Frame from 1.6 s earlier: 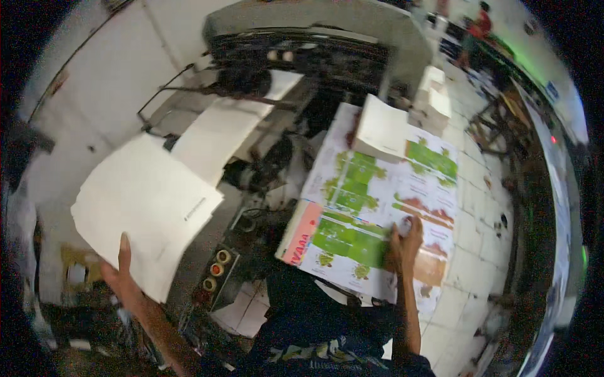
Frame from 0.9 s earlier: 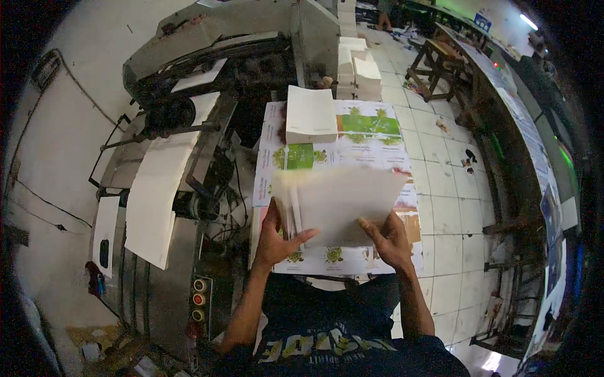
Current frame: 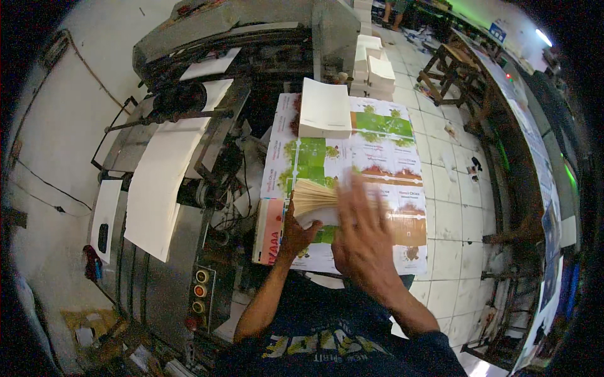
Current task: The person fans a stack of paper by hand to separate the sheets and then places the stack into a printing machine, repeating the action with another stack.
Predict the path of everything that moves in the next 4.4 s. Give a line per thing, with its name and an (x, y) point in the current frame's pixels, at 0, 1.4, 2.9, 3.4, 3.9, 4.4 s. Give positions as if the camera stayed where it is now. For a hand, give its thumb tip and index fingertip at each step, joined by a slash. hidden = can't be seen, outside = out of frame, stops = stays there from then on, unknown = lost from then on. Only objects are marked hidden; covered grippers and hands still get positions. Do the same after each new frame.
thin stack of cream paper sheets: (316, 201) (337, 230) (323, 229) (322, 224) (325, 230) (326, 232)
left hand: (319, 220)/(295, 189) (311, 239)/(319, 210) (312, 236)/(292, 218) (314, 236)/(316, 215) (302, 240)/(317, 221) (297, 238)/(312, 222)
right hand: (347, 226)/(350, 181) (337, 250)/(342, 205) (336, 239)/(332, 210) (341, 238)/(332, 213) (339, 245)/(329, 220) (357, 234)/(350, 220)

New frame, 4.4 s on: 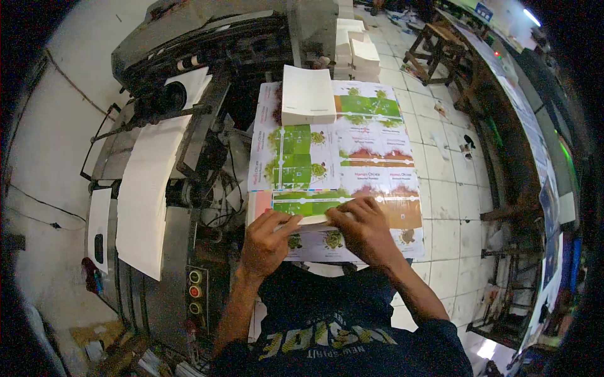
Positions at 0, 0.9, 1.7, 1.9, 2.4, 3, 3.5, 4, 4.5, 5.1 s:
thin stack of cream paper sheets: (313, 221) (309, 222) (306, 89) (320, 96) hidden hidden hidden hidden hidden hidden
thick stack of cream paper sheets: (308, 94) (308, 94) (308, 94) (325, 99) (315, 92) (329, 102) (304, 169) (349, 206) (339, 208) (362, 191)
left hand: (285, 230)/(298, 213) (257, 232)/(259, 218) (290, 92)/(280, 91) (304, 101)/(288, 91) (302, 100)/(296, 103) (309, 102)/(302, 103) (291, 180)/(268, 166) (329, 232)/(317, 191) (329, 203)/(323, 175) (317, 232)/(323, 207)
right hand: (346, 221)/(337, 208) (365, 214)/(355, 203) (367, 205)/(381, 189) (376, 209)/(391, 193) (370, 206)/(385, 189) (372, 205)/(387, 190) (369, 205)/(384, 187) (371, 222)/(355, 195) (363, 229)/(351, 204) (402, 202)/(401, 165)

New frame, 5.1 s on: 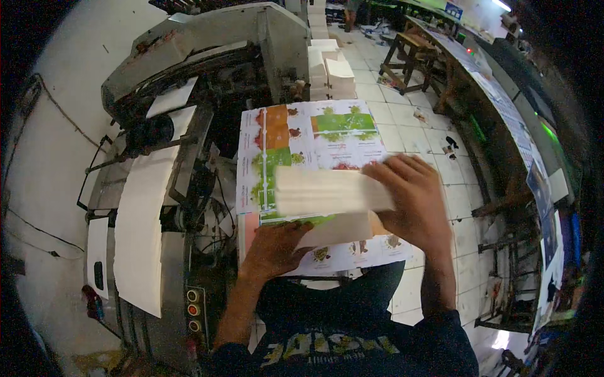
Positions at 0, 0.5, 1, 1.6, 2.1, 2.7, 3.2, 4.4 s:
thick stack of cream paper sheets: (330, 196) (313, 228) (309, 226) (318, 219) (312, 229) (309, 231) (310, 224) (311, 214)
left hand: (303, 245)/(306, 220) (293, 241)/(289, 199) (282, 241)/(273, 207) (285, 251)/(267, 219) (294, 256)/(268, 219) (285, 251)/(261, 232) (287, 252)/(266, 221) (291, 242)/(262, 208)
right hand: (374, 204)/(367, 170) (321, 220)/(319, 200) (340, 239)/(324, 196) (376, 176)/(363, 155) (372, 183)/(344, 191) (347, 246)/(356, 198) (337, 238)/(350, 199) (274, 216)/(289, 182)

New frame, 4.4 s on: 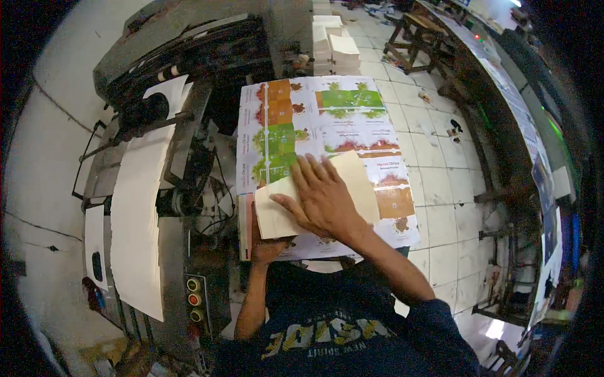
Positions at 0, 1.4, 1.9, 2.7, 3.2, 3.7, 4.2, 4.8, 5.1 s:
left hand: (295, 225)/(263, 189) (299, 231)/(273, 207) (291, 230)/(268, 204) (323, 243)/(273, 166) (320, 218)/(301, 181) (328, 212)/(303, 188) (325, 212)/(303, 189) (317, 217)/(290, 192) (299, 218)/(268, 200)
right hand: (276, 199)/(292, 162) (355, 213)/(356, 193) (351, 215)/(359, 187) (330, 216)/(315, 171) (324, 222)/(319, 177) (328, 214)/(323, 183) (340, 211)/(343, 177) (357, 213)/(355, 179) (365, 210)/(359, 175)

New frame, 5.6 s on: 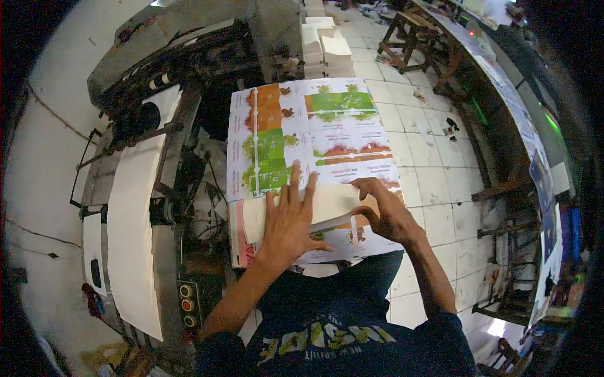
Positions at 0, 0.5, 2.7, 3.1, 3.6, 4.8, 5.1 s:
thick stack of cream paper sheets: (311, 209) (324, 191) (299, 173) (286, 157) (286, 103) (267, 100) (282, 99)
left hand: (317, 228)/(300, 177) (314, 216)/(281, 190) (278, 195)/(276, 201) (281, 181)/(287, 186) (278, 113)/(283, 119) (241, 103)/(248, 115) (260, 93)/(270, 98)
right hand: (353, 209)/(358, 188) (340, 245)/(354, 192) (310, 190)/(314, 187) (306, 167)/(308, 173) (337, 181)/(355, 165) (323, 121)/(326, 132) (306, 78)/(297, 91)

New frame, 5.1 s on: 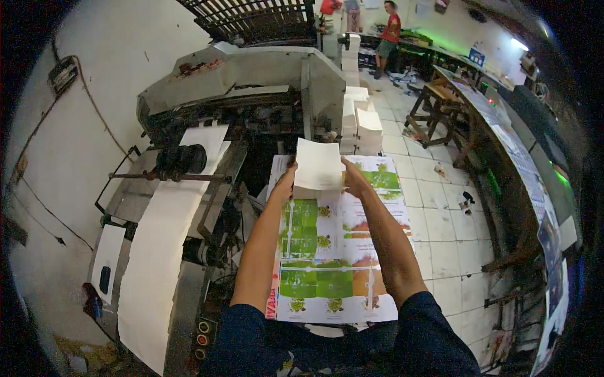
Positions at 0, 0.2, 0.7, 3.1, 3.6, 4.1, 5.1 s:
thick stack of cream paper sheets: (318, 167) (298, 169) (327, 162) (315, 165) stops
loose bunch of cream paper sheets: hidden hidden hidden (143, 320) (147, 271) (138, 239) (165, 203)
left hand: (299, 157)/(306, 163) (286, 156)/(295, 162) (292, 151)/(301, 160) (121, 332)/(123, 326) (141, 272)/(139, 268) (140, 246)/(136, 241) (145, 285)/(145, 293)
right hand: (344, 151)/(333, 162) (325, 143)/(321, 158) (351, 156)/(347, 164) (467, 367)/(465, 341) (338, 245)/(343, 236) (338, 246)/(344, 238) (345, 243)/(355, 231)

